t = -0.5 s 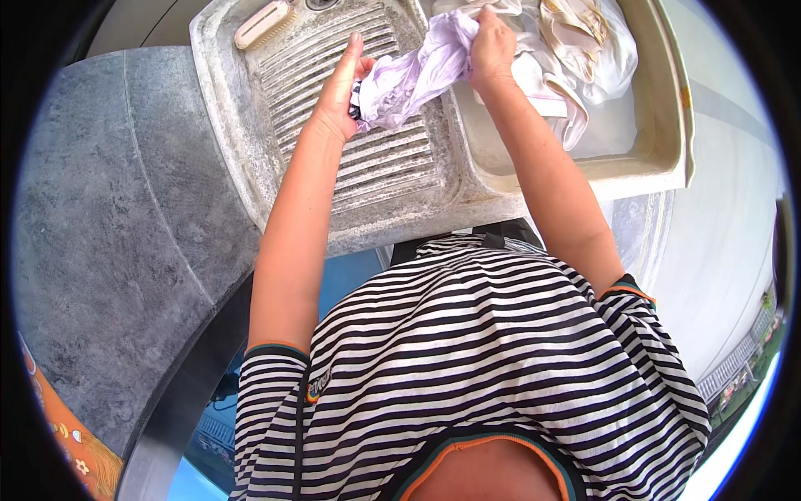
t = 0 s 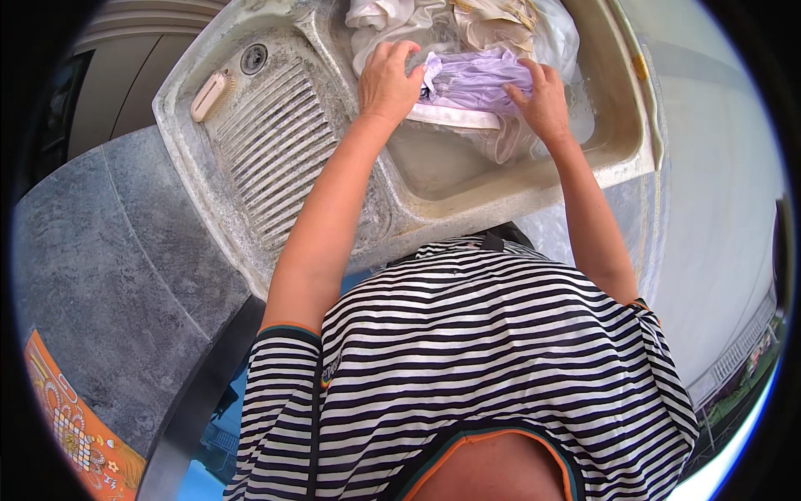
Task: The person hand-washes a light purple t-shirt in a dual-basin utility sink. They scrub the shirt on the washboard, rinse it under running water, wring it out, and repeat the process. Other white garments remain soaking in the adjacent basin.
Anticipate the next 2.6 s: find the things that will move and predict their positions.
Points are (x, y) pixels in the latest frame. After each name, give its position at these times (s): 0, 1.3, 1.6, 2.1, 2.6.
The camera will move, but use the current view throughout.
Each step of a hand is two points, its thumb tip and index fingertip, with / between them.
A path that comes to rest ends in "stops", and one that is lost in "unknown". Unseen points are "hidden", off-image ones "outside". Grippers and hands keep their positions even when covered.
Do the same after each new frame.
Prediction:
light purple t-shirt: (476, 80) (479, 102) (489, 89) (510, 81) (490, 84)
left hand: (423, 69)/(411, 52) (439, 113)/(440, 99) (441, 102)/(442, 92) (477, 101)/(477, 85) (429, 107)/(423, 103)
right hand: (511, 87)/(521, 66) (525, 105)/(526, 99) (552, 88)/(559, 84) (564, 58)/(575, 59) (544, 82)/(548, 80)

